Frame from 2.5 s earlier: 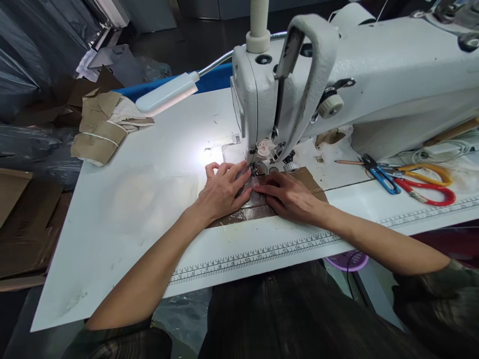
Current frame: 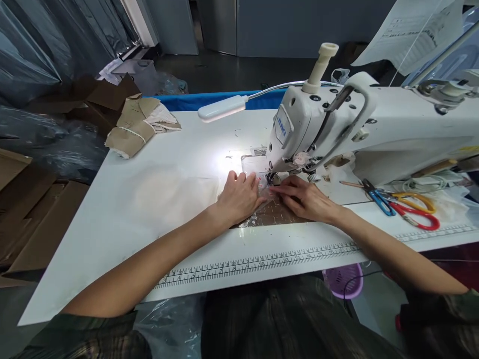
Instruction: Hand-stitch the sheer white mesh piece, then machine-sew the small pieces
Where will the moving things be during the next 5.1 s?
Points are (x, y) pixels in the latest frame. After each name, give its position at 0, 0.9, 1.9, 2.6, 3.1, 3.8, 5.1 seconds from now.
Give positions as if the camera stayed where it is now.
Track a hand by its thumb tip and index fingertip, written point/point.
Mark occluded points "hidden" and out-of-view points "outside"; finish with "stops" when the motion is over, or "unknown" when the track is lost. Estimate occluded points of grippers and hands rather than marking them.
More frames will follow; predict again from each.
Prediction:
sheer white mesh piece: (263, 189) (266, 181) (265, 180) (265, 184) (265, 182) (266, 183) (261, 174)
left hand: (267, 197)/(258, 186) (267, 185)/(266, 187) (267, 198)/(269, 197) (272, 189)/(270, 193) (269, 191)/(267, 196) (271, 200)/(270, 199) (271, 200)/(269, 185)
right hand: (285, 198)/(270, 191) (291, 186)/(282, 191) (291, 185)/(279, 187) (292, 185)/(279, 185) (286, 196)/(271, 192) (284, 198)/(271, 194) (296, 176)/(293, 186)

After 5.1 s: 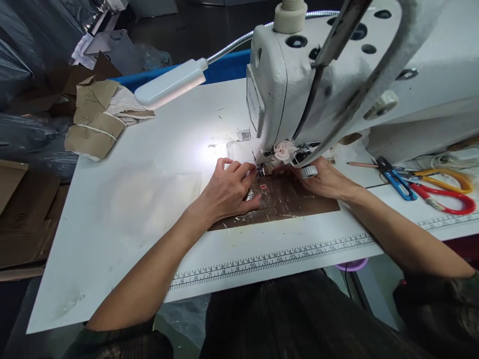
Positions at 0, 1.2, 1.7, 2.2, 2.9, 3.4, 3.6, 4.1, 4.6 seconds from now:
sheer white mesh piece: (249, 166) (199, 156) hidden hidden hidden hidden hidden hidden hidden
sheer white mesh piece: hidden (178, 214) (177, 211) (186, 249) (259, 202) (258, 199) (263, 204) (257, 213) (253, 206)
left hand: (261, 195)/(259, 177) (209, 153)/(213, 143) (163, 210)/(166, 204) (183, 212)/(179, 218) (222, 179)/(220, 187) (254, 217)/(247, 177) (236, 226)/(232, 174) (267, 249)/(269, 243) (238, 200)/(232, 192)

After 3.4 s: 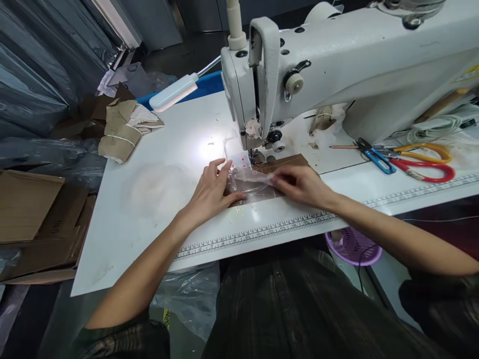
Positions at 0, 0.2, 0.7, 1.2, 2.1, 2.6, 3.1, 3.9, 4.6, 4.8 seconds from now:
sheer white mesh piece: (249, 182) (253, 186) (247, 191) (246, 188) (237, 202) (207, 170) (205, 155) (201, 153) stops
left hand: (246, 196)/(238, 163) (230, 204)/(225, 160) (255, 218)/(258, 216) (230, 181)/(227, 177) (225, 205)/(235, 193) (202, 147)/(201, 153) (196, 143)/(188, 142) (194, 143)/(189, 143) stops
right hand: (271, 184)/(272, 189) (290, 170)/(287, 164) (266, 218)/(258, 200) (266, 176)/(263, 176) (234, 218)/(239, 203) (207, 152)/(211, 153) (211, 141)/(214, 140) (210, 143)/(213, 143) stops

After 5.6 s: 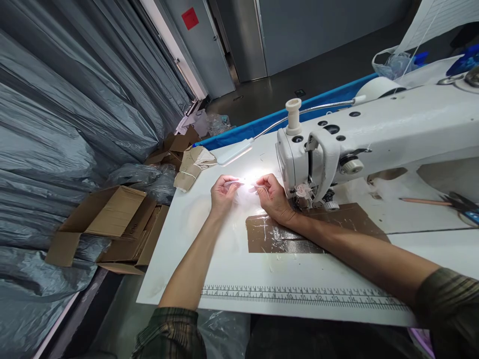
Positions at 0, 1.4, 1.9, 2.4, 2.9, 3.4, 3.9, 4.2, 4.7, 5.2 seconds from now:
sheer white mesh piece: (246, 192) (287, 240) (280, 238) (249, 196) (219, 204) (220, 191) hidden hidden hidden hidden
sheer white mesh piece: hidden hidden hidden hidden hidden hidden (242, 218) (252, 208) (240, 200) (232, 204)
left hand: (240, 185)/(236, 183) (291, 226)/(287, 215) (264, 245)/(269, 233) (238, 189)/(244, 187) (220, 180)/(217, 184) (233, 202)/(233, 198) (242, 209)/(236, 207) (246, 195)/(236, 197) (237, 192)/(233, 180) (220, 188)/(229, 181)
right hand: (255, 188)/(258, 186) (320, 291)/(316, 266) (303, 252)/(308, 250) (300, 237)/(295, 227) (301, 236)/(297, 236) (304, 238)/(299, 234) (291, 238)/(289, 239) (267, 225)/(260, 214) (249, 189)/(251, 189) (254, 197)/(252, 202)

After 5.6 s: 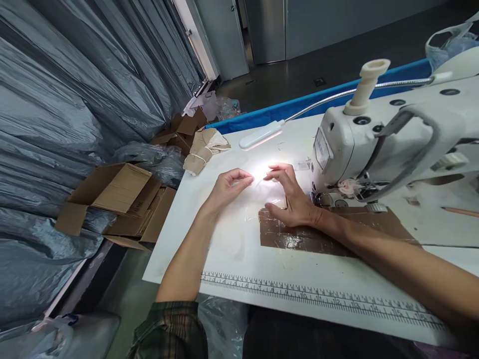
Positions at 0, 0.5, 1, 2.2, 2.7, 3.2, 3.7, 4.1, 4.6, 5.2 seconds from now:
sheer white mesh piece: (251, 197) (259, 187) (257, 186) (316, 235) (357, 292) (308, 284) (298, 233) (310, 233) (323, 242) (301, 229)
left hand: (255, 180)/(253, 183) (250, 176)/(252, 180) (247, 175)/(245, 176) (290, 224)/(281, 222) (351, 300)/(333, 289) (310, 261)/(303, 259) (273, 217)/(271, 215) (282, 218)/(292, 215) (319, 235)/(323, 232) (307, 212)/(299, 215)
right hand: (265, 205)/(262, 183) (274, 178)/(276, 180) (271, 177)/(275, 179) (349, 251)/(336, 234) (350, 246)/(317, 236) (341, 290)/(314, 263) (334, 238)/(321, 221) (354, 233)/(340, 219) (368, 244)/(347, 233) (318, 234)/(326, 249)

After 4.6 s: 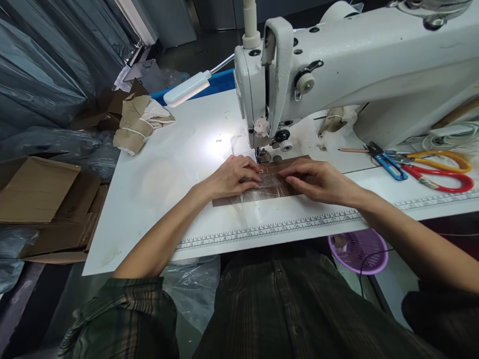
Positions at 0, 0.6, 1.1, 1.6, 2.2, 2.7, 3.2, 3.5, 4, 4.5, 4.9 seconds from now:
sheer white mesh piece: (260, 191) (242, 184) (240, 178) (249, 176) (251, 174) stops
left hand: (258, 187)/(262, 185) (245, 168)/(241, 174) (248, 158)/(246, 146) (254, 186)/(253, 186) (251, 186)/(255, 185) (253, 188)/(255, 185) (254, 188)/(253, 172) (252, 188)/(253, 172) (252, 176)/(254, 167) (252, 172)/(258, 159) (253, 172)/(258, 161)
right hand: (287, 182)/(276, 179) (255, 184)/(262, 195) (262, 173)/(253, 171) (266, 173)/(254, 172) (270, 175)/(256, 172) (270, 184)/(256, 183) (270, 183)/(257, 184) (269, 184)/(257, 184) (270, 184)/(258, 184) (271, 180)/(257, 176) (271, 178)/(257, 176)

